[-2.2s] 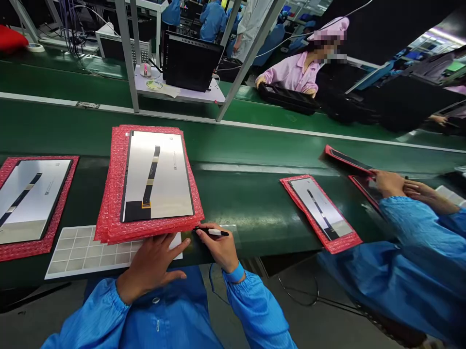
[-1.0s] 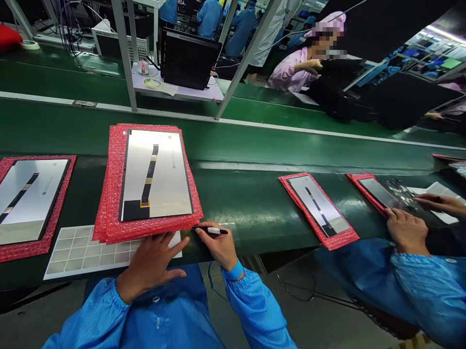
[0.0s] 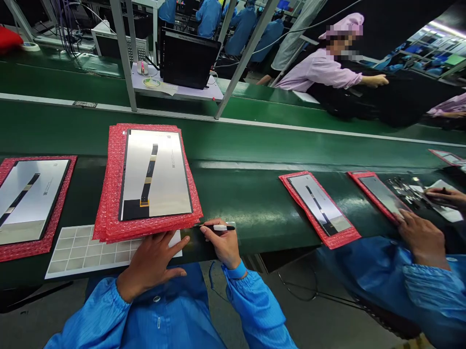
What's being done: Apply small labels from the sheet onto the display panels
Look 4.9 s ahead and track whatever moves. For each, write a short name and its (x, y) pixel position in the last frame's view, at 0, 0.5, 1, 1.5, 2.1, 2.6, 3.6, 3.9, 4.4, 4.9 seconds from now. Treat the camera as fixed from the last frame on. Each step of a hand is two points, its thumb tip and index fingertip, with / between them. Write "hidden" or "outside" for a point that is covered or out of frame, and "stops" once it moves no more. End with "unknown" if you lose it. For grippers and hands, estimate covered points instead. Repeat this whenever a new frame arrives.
black tweezers with white band: (218, 227) (248, 215) (184, 196) (177, 192) (177, 193) (177, 194) (183, 191) (185, 191) (184, 194) (179, 196)
left hand: (184, 272)/(189, 238) (173, 281)/(180, 266) (127, 233)/(136, 211) (123, 233)/(135, 212) (124, 232)/(136, 213) (124, 231)/(136, 213) (159, 261)/(158, 207) (147, 251)/(154, 210) (143, 243)/(148, 209) (139, 235)/(145, 215)
right hand: (200, 225)/(203, 226) (226, 209)/(233, 208) (160, 197)/(172, 197) (156, 193)/(167, 195) (158, 194)/(167, 196) (158, 195)/(166, 196) (163, 190)/(169, 194) (164, 190)/(172, 193) (165, 193)/(171, 197) (161, 196)/(169, 197)

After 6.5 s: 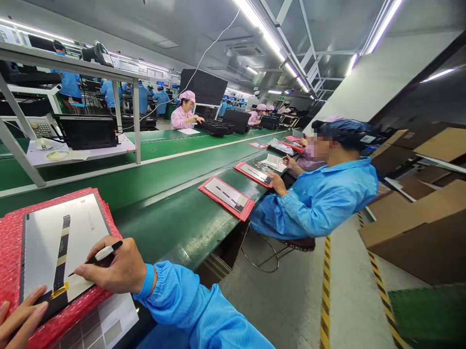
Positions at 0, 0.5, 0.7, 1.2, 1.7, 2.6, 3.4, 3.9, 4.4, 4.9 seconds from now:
black tweezers with white band: (98, 257) (170, 245) (165, 257) (165, 257) (148, 297) (147, 300) (147, 296) (153, 270) (160, 242) (109, 243)
gray square label: hidden hidden hidden hidden hidden hidden hidden hidden (125, 269) (64, 285)
right hand: (61, 277)/(87, 263) (155, 245)/(160, 247) (152, 259)/(156, 260) (153, 260)/(157, 260) (133, 308)/(134, 308) stops

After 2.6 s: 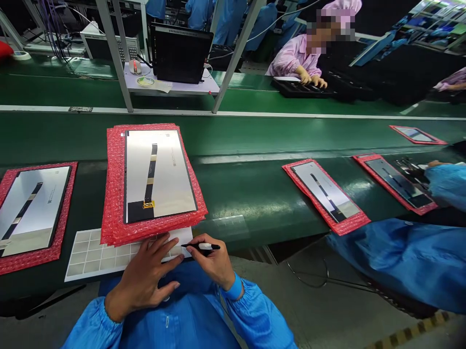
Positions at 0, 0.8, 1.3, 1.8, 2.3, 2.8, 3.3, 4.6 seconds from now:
black tweezers with white band: (202, 246) (204, 244) (221, 232) (246, 213) (196, 190) (184, 188) stops
gray square label: hidden hidden hidden (200, 216) (158, 207) (150, 205) stops
left hand: (170, 277)/(184, 256) (180, 286)/(184, 254) (178, 261)/(184, 254) (128, 259)/(137, 246) (132, 230)/(138, 213) stops

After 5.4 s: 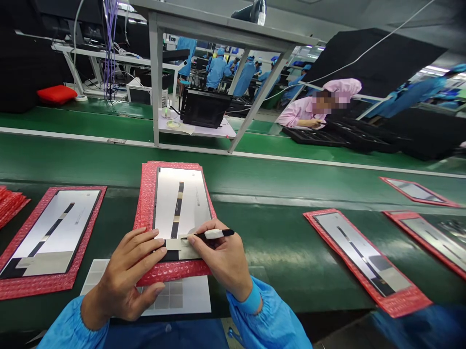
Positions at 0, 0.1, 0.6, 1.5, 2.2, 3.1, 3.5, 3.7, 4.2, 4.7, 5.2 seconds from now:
black tweezers with white band: (208, 235) (209, 235) (208, 235) (212, 230) (212, 228) (229, 232) (226, 232) (224, 233) (228, 244) stops
left hand: (159, 277)/(168, 251) (161, 282)/(170, 252) (166, 298)/(178, 253) (151, 295)/(180, 261) (166, 300)/(182, 247) (147, 195)/(145, 189) (149, 193)/(145, 189) (148, 193)/(144, 187) (147, 193)/(141, 196) (153, 206)/(142, 215) (162, 207)/(156, 197)
right hand: (190, 235)/(196, 238) (190, 235)/(196, 238) (189, 235)/(195, 237) (193, 227)/(201, 229) (193, 227)/(200, 230) (209, 235)/(207, 227) (207, 233)/(204, 231) (208, 233)/(203, 236) (205, 250)/(206, 223) stops

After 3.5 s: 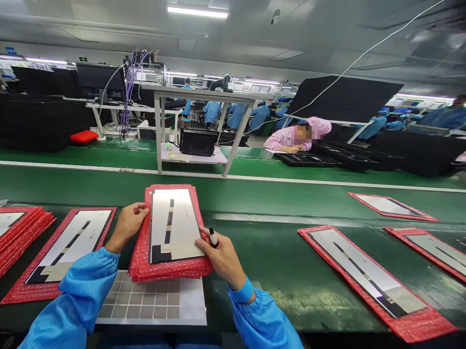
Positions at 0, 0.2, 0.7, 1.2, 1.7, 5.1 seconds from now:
black tweezers with white band: (213, 238) (210, 238) (215, 248) (214, 249) (214, 249) (265, 282)
display panel on red bubble wrap: (174, 224) (174, 225) (174, 223) (174, 223) (176, 220) (75, 242)
left hand: (152, 208)/(149, 206) (151, 208)/(149, 205) (151, 207)/(146, 211) (155, 216)/(146, 225) (161, 214)/(158, 209) (65, 225)/(57, 220)
right hand: (197, 238)/(196, 239) (198, 238)/(195, 242) (195, 253)/(198, 232) (196, 254)/(198, 233) (194, 253)/(196, 235) (251, 273)/(252, 272)

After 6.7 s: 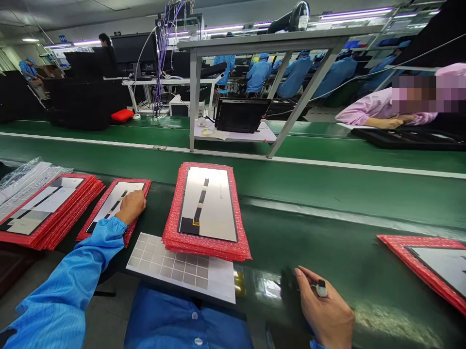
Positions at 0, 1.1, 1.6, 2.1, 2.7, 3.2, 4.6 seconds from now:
black tweezers with white band: (317, 286) (318, 289) (300, 301) (277, 292) (271, 291) (271, 290) (276, 292)
left hand: (146, 202)/(141, 196) (190, 297)/(199, 301) (229, 307)/(244, 289) (232, 316)/(246, 289) stops
right hand: (299, 272)/(298, 271) (302, 271)/(299, 272) (276, 278)/(268, 288) (256, 282)/(254, 279) (254, 283)/(252, 279) (253, 282)/(251, 278) (256, 283)/(256, 281)

